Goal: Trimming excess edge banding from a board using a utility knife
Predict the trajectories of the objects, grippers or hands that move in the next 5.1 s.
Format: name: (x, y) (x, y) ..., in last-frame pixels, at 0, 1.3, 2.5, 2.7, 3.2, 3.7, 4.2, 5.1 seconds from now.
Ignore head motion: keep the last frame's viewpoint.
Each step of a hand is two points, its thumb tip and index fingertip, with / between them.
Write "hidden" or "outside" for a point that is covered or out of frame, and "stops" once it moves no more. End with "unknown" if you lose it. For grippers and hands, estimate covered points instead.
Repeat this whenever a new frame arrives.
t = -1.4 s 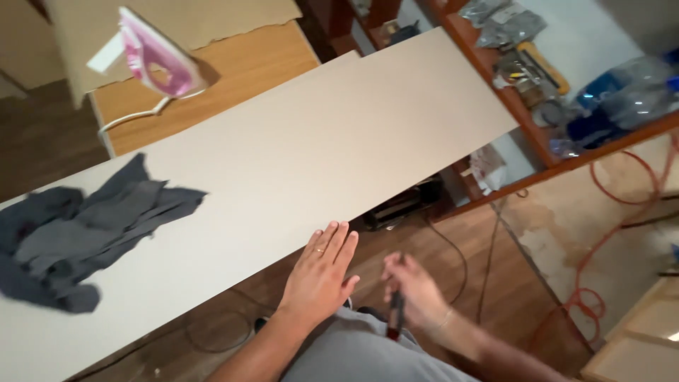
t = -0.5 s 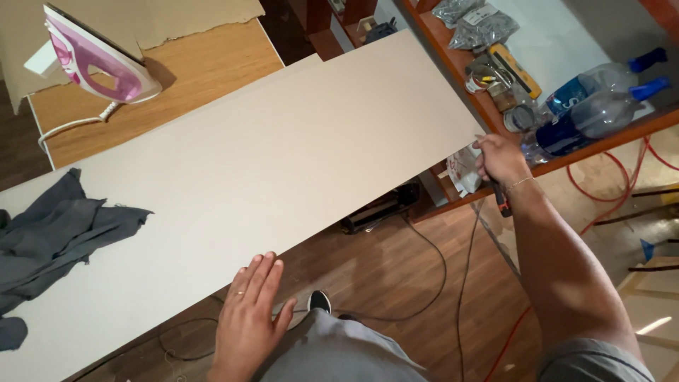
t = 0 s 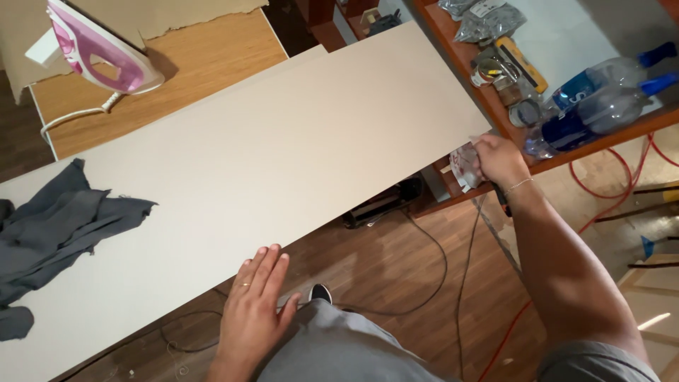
black and orange utility knife: (495, 183) (358, 268) (240, 345) (200, 375) (242, 375) (191, 230) (185, 99) (217, 81)
ragged dark grey cloth: (62, 236) (62, 236) (62, 236) (62, 236) (62, 236) (59, 226) (217, 118) (219, 61)
left hand: (298, 295)/(287, 256) (180, 373)/(169, 333) outside/(97, 373) outside/(86, 377) outside (44, 287)/outside (182, 287)/(147, 245) (55, 351)/(52, 331)
right hand: (480, 143)/(467, 144) (324, 225)/(323, 238) (209, 303)/(205, 306) (150, 336)/(158, 337) (219, 355)/(213, 356) (167, 254)/(173, 236) (185, 112)/(183, 101) (193, 114)/(187, 95)

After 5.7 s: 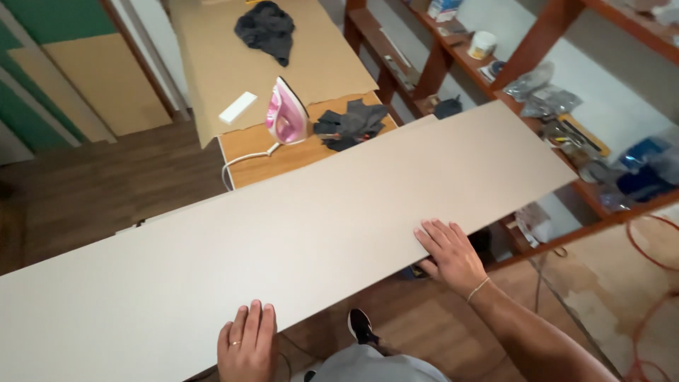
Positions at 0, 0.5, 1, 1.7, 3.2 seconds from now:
long white laminated board: (297, 246) (291, 236) (314, 232) (324, 236) (399, 177)
left hand: (264, 319)/(269, 309) (231, 255)/(195, 236) (155, 213)/(130, 250) (136, 212)/(125, 244) (147, 351)/(131, 378)
right hand: (419, 260)/(417, 232) (455, 243)/(434, 250) (440, 245)/(439, 258) (439, 238)/(427, 242) (503, 256)/(444, 247)

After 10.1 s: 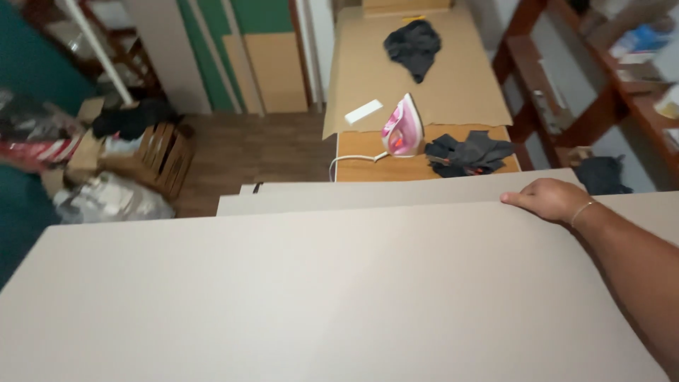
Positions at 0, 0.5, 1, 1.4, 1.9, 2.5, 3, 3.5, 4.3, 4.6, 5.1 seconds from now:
long white laminated board: (350, 292) (392, 281) (397, 271) (396, 276) (389, 275) (384, 255) (369, 253) (393, 258) (377, 253) (382, 252) (409, 249)
black and orange utility knife: (458, 167) (458, 167) (458, 167) (458, 167) (458, 167) (450, 169) (459, 160) (556, 161) (595, 371) (615, 373) outside
right hand: (500, 195)/(522, 215) (510, 177)/(527, 188) (526, 171)/(539, 184) (531, 169)/(539, 183) (556, 115)/(577, 137) (448, 176)/(450, 171) (463, 163)/(467, 162) (542, 169)/(548, 163) (610, 333)/(583, 334) (639, 336)/(609, 337) (645, 362)/(611, 354)

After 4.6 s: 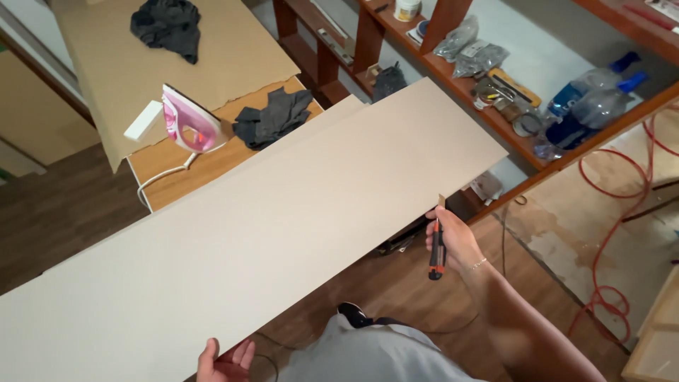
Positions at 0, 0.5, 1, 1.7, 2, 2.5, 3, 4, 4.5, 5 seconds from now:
long white laminated board: (260, 244) (337, 191) stops
black and orange utility knife: (438, 242) (439, 256) (508, 214) (516, 186) (516, 209) (545, 169) (540, 181) (517, 178) stops
left hand: (211, 338)/(220, 338) (284, 332)/(302, 323) (264, 250)/(236, 233) (305, 185)/(294, 178) (385, 169)/(372, 159) (534, 165)/(531, 168) (483, 142)/(465, 124) (426, 141)/(406, 125) stops
right hand: (439, 207)/(426, 218) (447, 225)/(429, 232) (514, 188)/(502, 186) (521, 170)/(511, 172) (509, 192)/(504, 199) (538, 178)/(535, 182) (522, 169)/(523, 179) (497, 168)/(503, 174) (502, 170)/(501, 180) (502, 171)/(502, 179)

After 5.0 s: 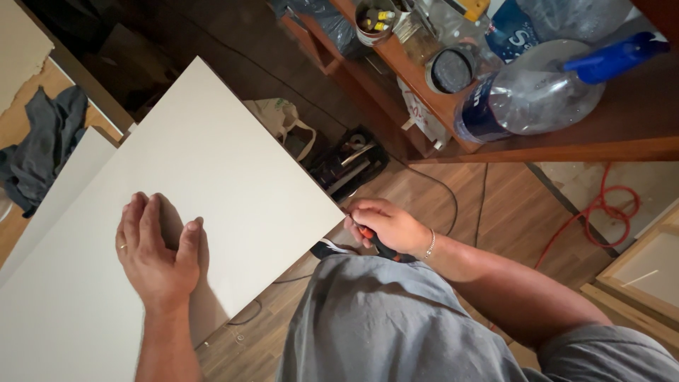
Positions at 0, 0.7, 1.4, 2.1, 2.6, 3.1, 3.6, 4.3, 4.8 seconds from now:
black and orange utility knife: (375, 240) (376, 240) (376, 241) (375, 240) (401, 237) (403, 234) (382, 257) (392, 233) (402, 232)
left hand: (192, 224)/(155, 201) (191, 224)/(156, 201) (191, 225)/(155, 201) (190, 224)/(156, 201) (189, 226)/(154, 202) (282, 236)/(255, 203) (316, 238)/(284, 190) (97, 244)/(62, 241) (99, 242)/(64, 241)
right hand: (355, 214)/(352, 231) (354, 212)/(351, 230) (357, 213)/(357, 230) (354, 212)/(353, 230) (382, 200)/(381, 219) (392, 213)/(390, 222) (368, 235)/(353, 225) (372, 214)/(362, 220) (369, 213)/(366, 203)

